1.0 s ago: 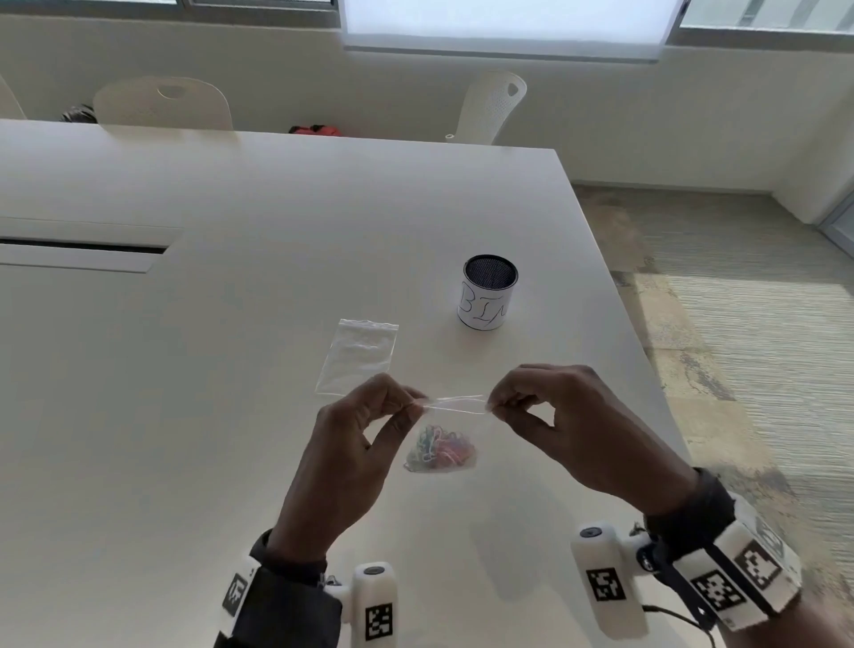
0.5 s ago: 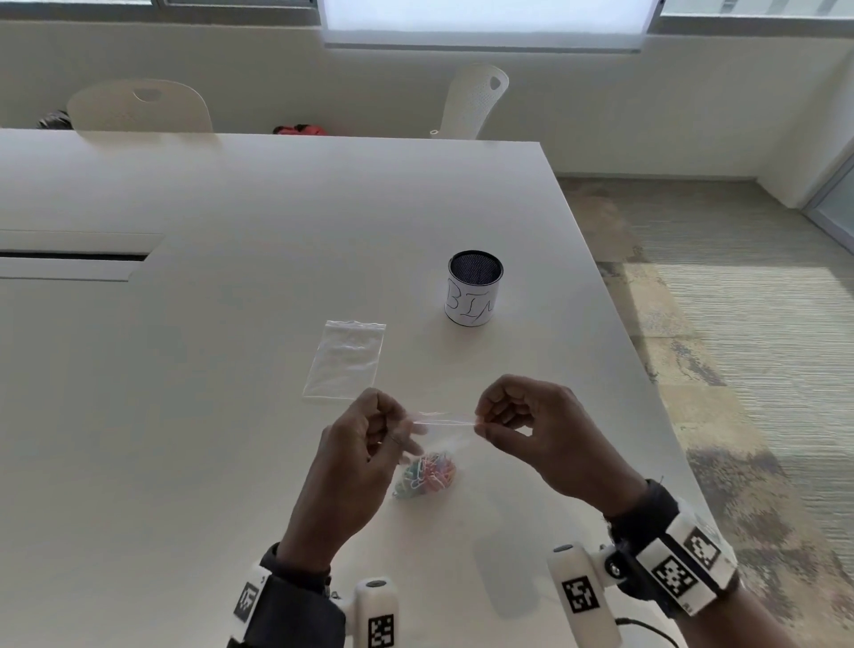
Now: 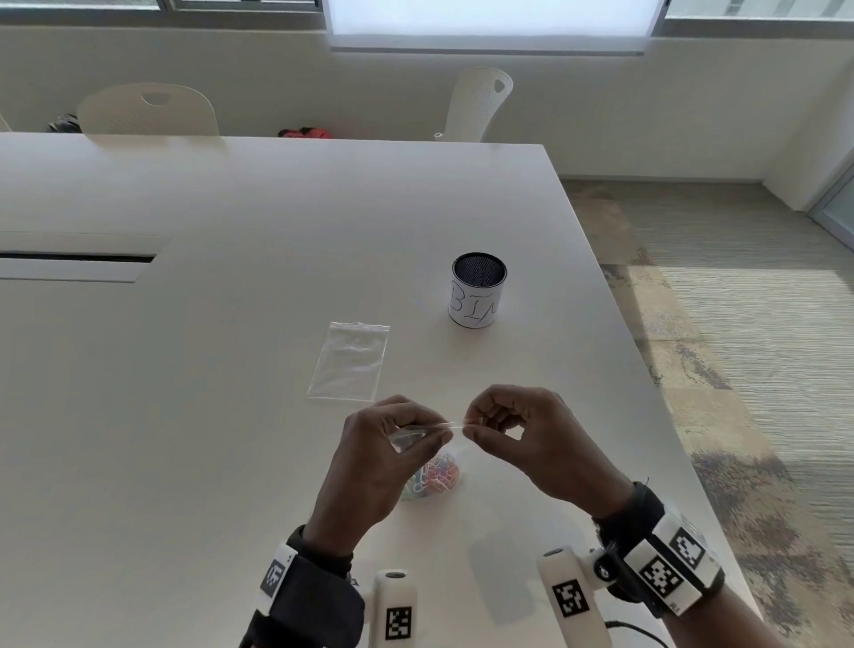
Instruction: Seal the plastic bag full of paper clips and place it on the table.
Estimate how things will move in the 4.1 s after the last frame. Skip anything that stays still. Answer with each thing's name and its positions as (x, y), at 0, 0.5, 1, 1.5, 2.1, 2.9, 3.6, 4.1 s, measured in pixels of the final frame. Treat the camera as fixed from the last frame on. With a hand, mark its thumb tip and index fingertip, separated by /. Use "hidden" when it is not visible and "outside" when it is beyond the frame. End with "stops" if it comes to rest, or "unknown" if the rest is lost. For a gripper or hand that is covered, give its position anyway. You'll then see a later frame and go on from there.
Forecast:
clear plastic bag of colorful paper clips: (434, 465) (433, 467) (429, 469) (431, 470) (431, 463) (440, 448) (430, 426) (426, 368)
left hand: (447, 436)/(448, 431) (445, 437)/(445, 434) (440, 446)/(441, 435) (438, 446)/(434, 437) (419, 447)/(412, 453) (422, 422)/(424, 422) (377, 376)/(373, 356) (370, 408)/(361, 381)
right hand: (469, 432)/(474, 433) (465, 432)/(470, 436) (465, 438)/(461, 436) (455, 441)/(463, 447) (444, 435)/(447, 439) (426, 491)/(413, 433) (424, 455)/(419, 437) (417, 391)/(433, 374)

